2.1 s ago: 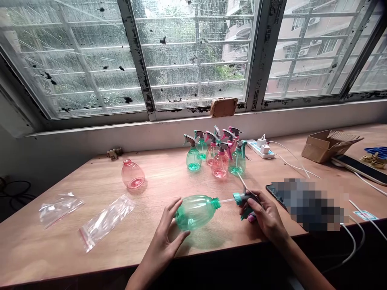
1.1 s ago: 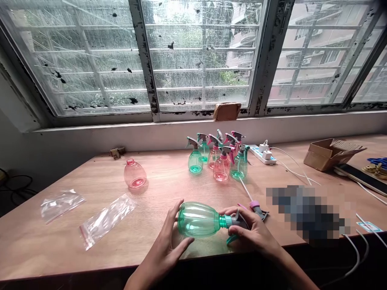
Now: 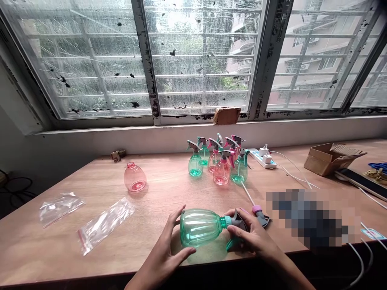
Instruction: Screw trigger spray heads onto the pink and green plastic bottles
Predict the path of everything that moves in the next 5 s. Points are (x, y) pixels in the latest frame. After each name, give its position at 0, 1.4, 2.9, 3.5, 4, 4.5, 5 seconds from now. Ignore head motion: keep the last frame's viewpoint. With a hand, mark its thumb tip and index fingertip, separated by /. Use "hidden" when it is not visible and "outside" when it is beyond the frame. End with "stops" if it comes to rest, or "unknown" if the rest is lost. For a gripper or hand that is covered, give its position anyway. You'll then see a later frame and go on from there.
left hand: (194, 246)/(185, 207) (188, 237)/(183, 208) (187, 236)/(183, 208) (189, 239)/(185, 209) (184, 230)/(184, 209) (185, 231)/(183, 210) (186, 234)/(182, 210)

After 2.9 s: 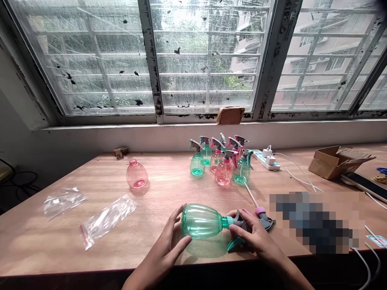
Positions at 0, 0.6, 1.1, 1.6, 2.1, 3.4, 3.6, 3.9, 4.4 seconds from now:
green plastic bottle: (203, 222) (203, 223) (203, 224) (203, 225) (203, 225) (202, 228) stops
left hand: (187, 235)/(184, 206) (190, 238)/(186, 208) (185, 229)/(185, 208) (186, 230)/(184, 209) (187, 233)/(183, 208) (188, 237)/(184, 208) (193, 250)/(187, 212) (195, 256)/(188, 210) (194, 251)/(191, 214)
right hand: (229, 225)/(227, 222) (230, 226)/(228, 222) (229, 227)/(227, 221) (229, 225)/(227, 221) (230, 226)/(227, 222) (230, 234)/(229, 224) (229, 229)/(228, 223) stops

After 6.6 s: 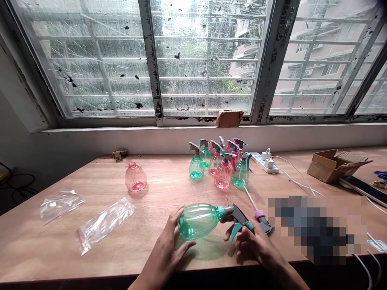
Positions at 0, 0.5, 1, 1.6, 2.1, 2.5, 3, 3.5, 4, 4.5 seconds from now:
green plastic bottle: (198, 221) (203, 232) (192, 219) (199, 175) stops
green and grey trigger spray head: (236, 216) (211, 206) (195, 194) (199, 158) stops
pink plastic bottle: (135, 178) (135, 178) (135, 178) (135, 178) (135, 178) (133, 183) (195, 223) (191, 221) (183, 216) (185, 220)
pink and grey trigger spray head: (263, 222) (263, 222) (263, 222) (263, 222) (263, 222) (263, 222) (263, 222) (256, 218) (251, 225) (259, 236)
left hand: (190, 239)/(186, 209) (202, 254)/(199, 220) (192, 240)/(185, 211) (194, 247)/(193, 226) (196, 248)/(197, 231) (194, 250)/(198, 230) (192, 243)/(179, 211) (188, 237)/(179, 212) (183, 228)/(172, 206) (183, 233)/(174, 207)
right hand: (238, 228)/(226, 220) (215, 248)/(213, 219) (193, 226)/(197, 201) (195, 180)/(199, 176) (155, 190)/(163, 192) (123, 185)/(136, 171) (196, 233)/(198, 205) (242, 221)/(244, 208) (259, 217)/(239, 210) (276, 220)/(244, 223)

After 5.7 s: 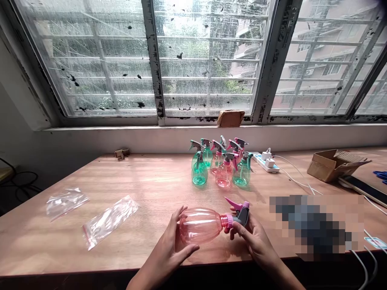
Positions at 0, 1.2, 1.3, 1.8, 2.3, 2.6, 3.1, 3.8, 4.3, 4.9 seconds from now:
left hand: (194, 243)/(186, 207) (191, 239)/(185, 206) (192, 239)/(186, 207) (194, 244)/(186, 210) (190, 238)/(182, 206) (184, 225)/(183, 206) (192, 239)/(185, 206) (188, 234)/(185, 208) (190, 237)/(185, 207) (193, 241)/(183, 205)
right hand: (233, 222)/(229, 208) (231, 229)/(227, 210) (231, 228)/(227, 209) (231, 229)/(227, 218) stops

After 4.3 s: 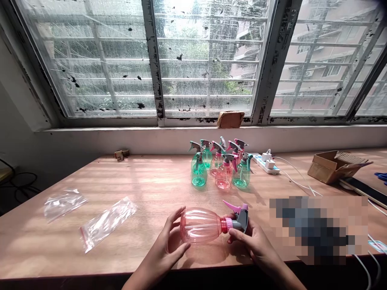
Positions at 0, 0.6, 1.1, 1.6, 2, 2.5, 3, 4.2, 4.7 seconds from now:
left hand: (189, 240)/(184, 209) (192, 244)/(182, 207) (191, 242)/(185, 209) (189, 239)/(185, 211) (184, 230)/(184, 209) stops

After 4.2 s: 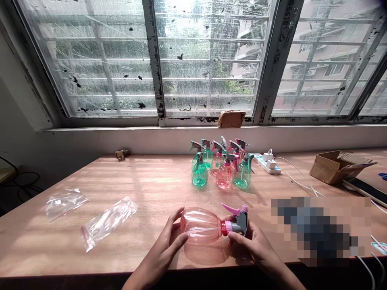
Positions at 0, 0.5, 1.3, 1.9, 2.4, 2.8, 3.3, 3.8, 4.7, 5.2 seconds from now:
left hand: (185, 231)/(185, 209) (184, 231)/(186, 213) (191, 246)/(186, 209) (191, 243)/(186, 210) (188, 237)/(186, 209) (190, 242)/(186, 210) (194, 251)/(187, 209) (191, 246)/(187, 211) (192, 248)/(188, 210) (185, 232)/(187, 212)

